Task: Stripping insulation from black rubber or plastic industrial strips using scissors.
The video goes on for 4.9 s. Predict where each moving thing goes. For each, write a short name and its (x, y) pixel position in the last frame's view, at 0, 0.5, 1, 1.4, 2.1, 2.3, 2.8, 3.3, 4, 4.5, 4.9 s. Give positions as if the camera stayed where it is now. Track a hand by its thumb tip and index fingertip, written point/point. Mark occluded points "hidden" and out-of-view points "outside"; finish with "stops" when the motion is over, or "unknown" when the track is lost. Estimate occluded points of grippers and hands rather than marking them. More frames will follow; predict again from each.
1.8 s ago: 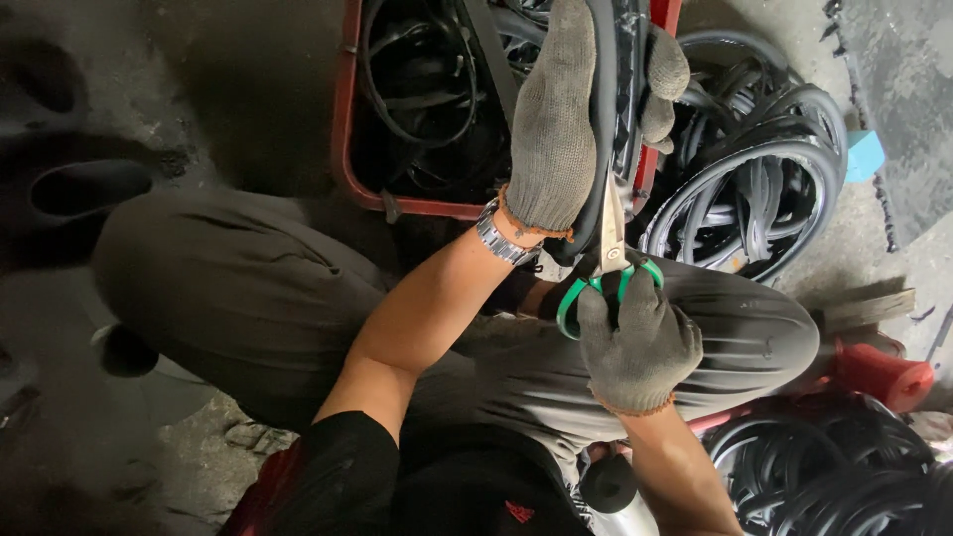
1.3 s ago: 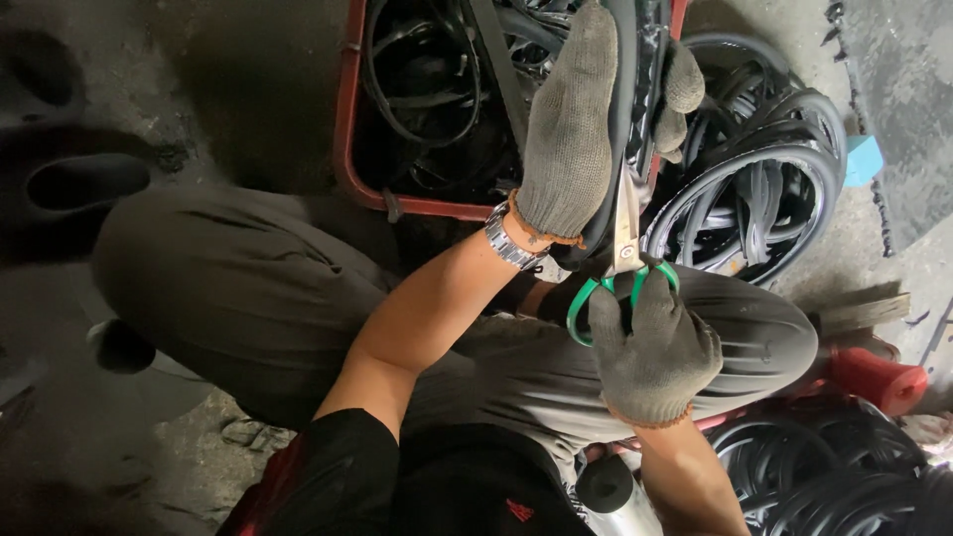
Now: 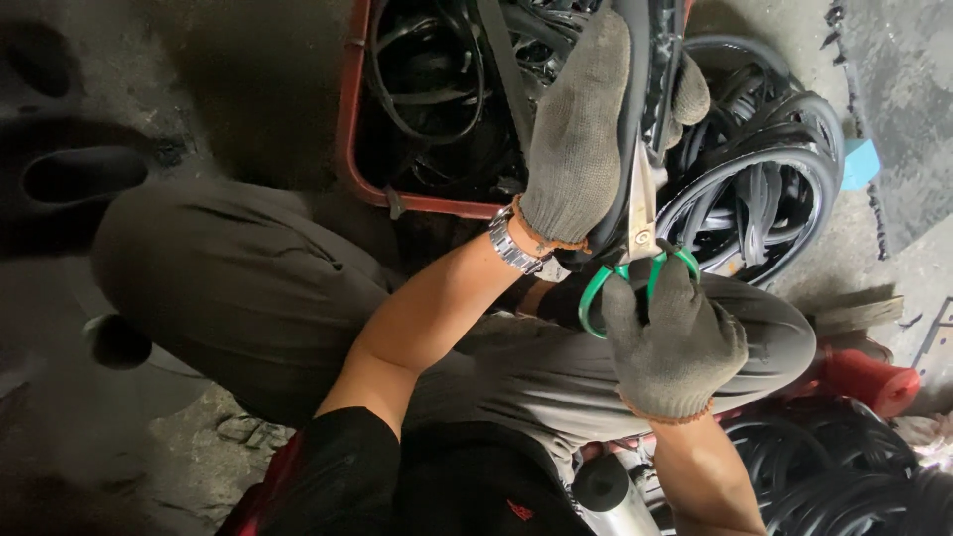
green-handled scissors: (642, 240) (647, 230) (637, 246) (647, 235) (608, 260) (598, 252) (626, 238) (644, 241) (650, 251) (633, 242) (632, 245)
black rubber gasket loop: (648, 97) (640, 94) (640, 95) (650, 94) (621, 97) (602, 94) (627, 96) (641, 98) (692, 81) (663, 90) (659, 93)
left hand: (620, 81)/(659, 109) (599, 48)/(672, 26) (596, 44)/(669, 74) (616, 59)/(673, 24) (566, 19)/(660, 77) (543, 10)/(641, 82) (568, 19)/(671, 73) (594, 58)/(670, 59) (652, 65)/(662, 43) (623, 133)/(623, 114) (626, 116)/(631, 107)
right hand: (610, 268)/(665, 257) (620, 265)/(667, 247) (610, 275)/(650, 270) (615, 262)/(675, 246) (578, 289)/(633, 272) (570, 281)/(623, 272) (594, 268)/(653, 250) (619, 270)/(653, 263) (618, 271)/(652, 277) (608, 272)/(654, 252) (609, 276)/(652, 256)

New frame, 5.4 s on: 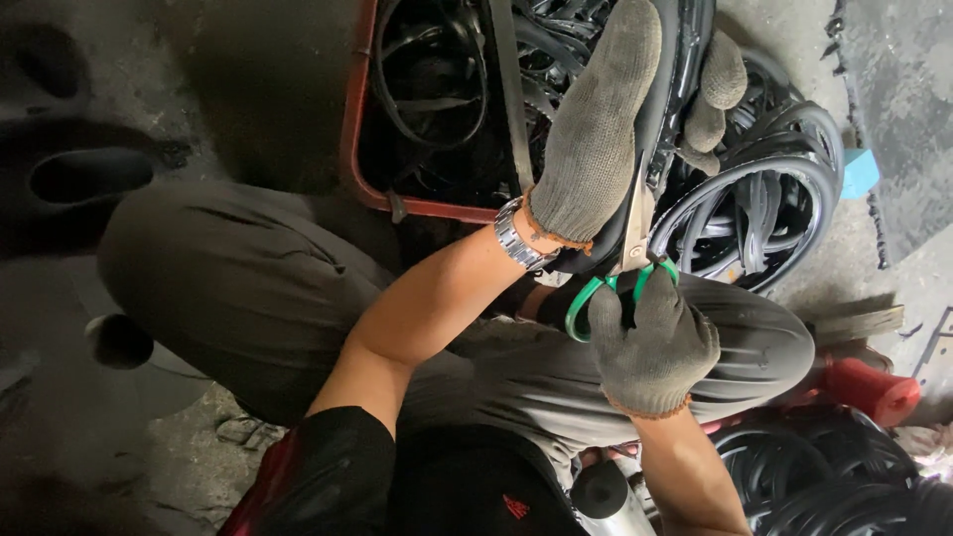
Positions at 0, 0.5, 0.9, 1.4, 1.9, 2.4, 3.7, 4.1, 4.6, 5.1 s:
green-handled scissors: (634, 253) (641, 246) (648, 234) (638, 243) (644, 231) (666, 228) (758, 204) (710, 212) (704, 253) (645, 273)
black rubber gasket loop: (669, 104) (667, 103) (668, 104) (652, 99) (655, 99) (671, 102) (661, 115) (683, 116) (736, 117) (669, 98)
left hand: (630, 145)/(631, 128) (640, 146)/(647, 135) (641, 139)/(651, 132) (608, 51)/(688, 31) (625, 119)/(657, 116) (635, 70)/(694, 83) (616, 68)/(679, 82) (618, 61)/(686, 70) outside/(755, 42) (621, 39)/(700, 85)
right hand: (606, 284)/(653, 266) (612, 280)/(666, 257) (619, 267)/(665, 251) (610, 274)/(648, 263) (615, 263)/(672, 240) (635, 264)/(690, 245) (734, 231)/(721, 210) (685, 256)/(680, 232) (684, 293)/(662, 274) (639, 302)/(646, 283)

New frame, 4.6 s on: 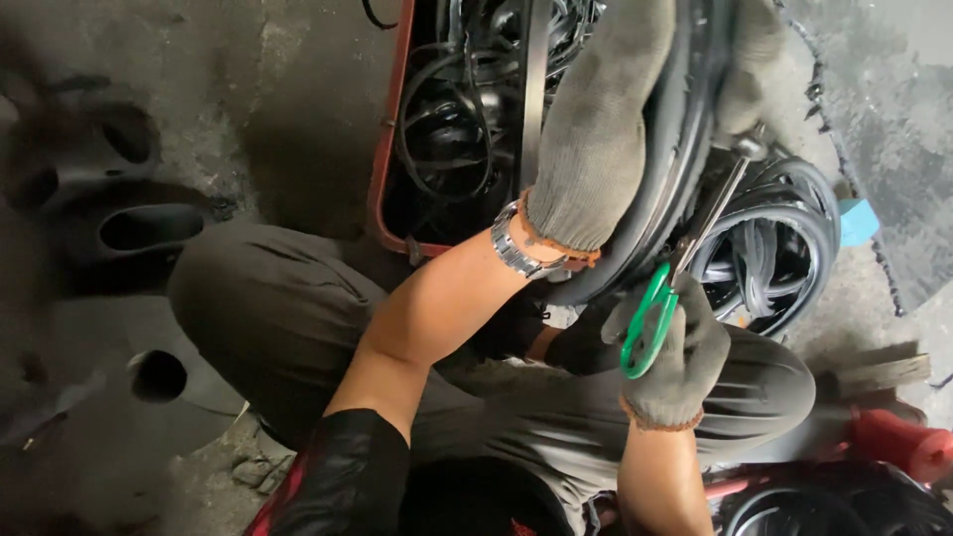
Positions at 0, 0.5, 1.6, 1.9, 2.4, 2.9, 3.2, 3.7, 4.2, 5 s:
green-handled scissors: (681, 261) (630, 284) (604, 266) (612, 265) (612, 263) (610, 256) (613, 252) (622, 258) (613, 265) (628, 239)
black rubber gasket loop: (681, 134) (620, 121) (609, 138) (614, 138) stops
left hand: (627, 32)/(694, 68) (570, 74)/(648, 108) (573, 106)/(634, 134) (579, 112)/(636, 140) (578, 109)/(644, 126) (577, 115)/(642, 109) (581, 115)/(641, 124) (577, 110)/(649, 116) (567, 105)/(639, 129) (573, 107)/(647, 88)
right hand: (663, 299)/(645, 283) (626, 311)/(633, 294) (582, 292)/(626, 271) (590, 290)/(627, 270) (590, 291)/(629, 271) (585, 280)/(632, 260) (588, 275)/(634, 261) (598, 280)/(635, 267) (591, 292)/(632, 271) (600, 267)/(654, 252)

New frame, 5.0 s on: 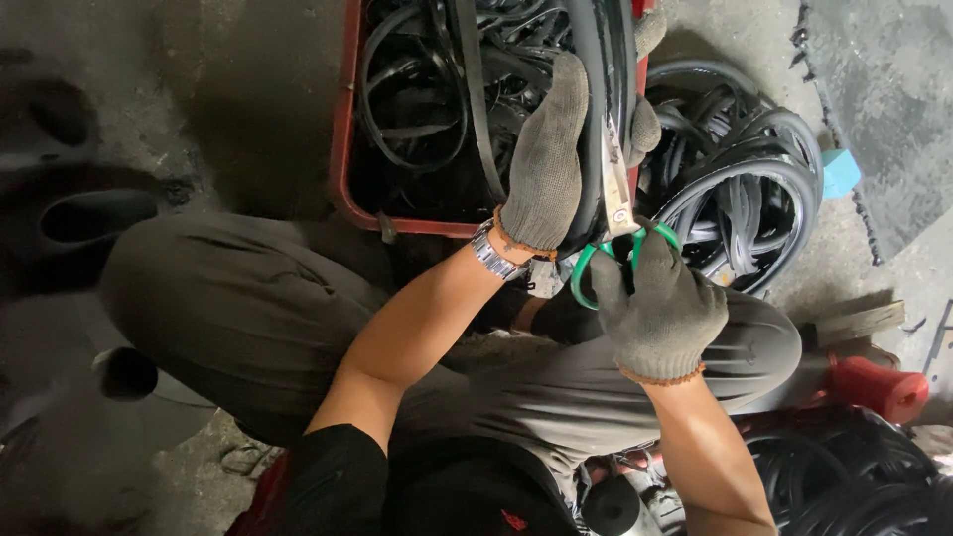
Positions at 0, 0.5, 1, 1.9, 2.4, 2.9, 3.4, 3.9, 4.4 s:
green-handled scissors: (621, 217) (628, 233) (634, 206) (643, 225) (640, 232) (604, 230) (594, 272) (601, 247) (609, 230)
black rubber gasket loop: (609, 107) (610, 109) (620, 104) (622, 108) (661, 92) (615, 104) (606, 108) (602, 110) (618, 110)
left hand: (560, 75)/(639, 52) (562, 84)/(630, 105) (578, 98)/(642, 113) (557, 32)/outside (625, 104)/(630, 87) (574, 138)/(586, 118) (578, 110)/(605, 80) (564, 131)/(578, 92) (585, 121)/(598, 105)
right hand: (592, 249)/(648, 230) (601, 263)/(646, 240) (608, 242)/(666, 214) (627, 255)/(660, 239) (610, 262)/(650, 253) (575, 257)/(619, 239) (576, 300)/(616, 278) (579, 277)/(620, 246) (579, 259)/(626, 239)

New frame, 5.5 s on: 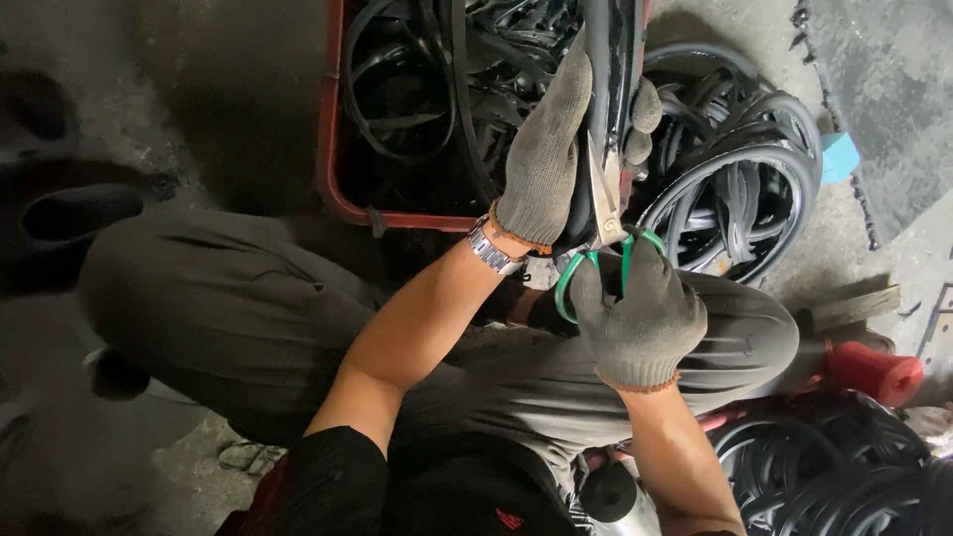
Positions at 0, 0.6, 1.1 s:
green-handled scissors: (609, 228) (624, 200) (626, 214)
left hand: (573, 81)/(629, 91) (587, 85)/(643, 89) (569, 74)/(640, 66)
right hand: (581, 257)/(632, 239) (594, 232)/(646, 208) (594, 245)/(646, 230)

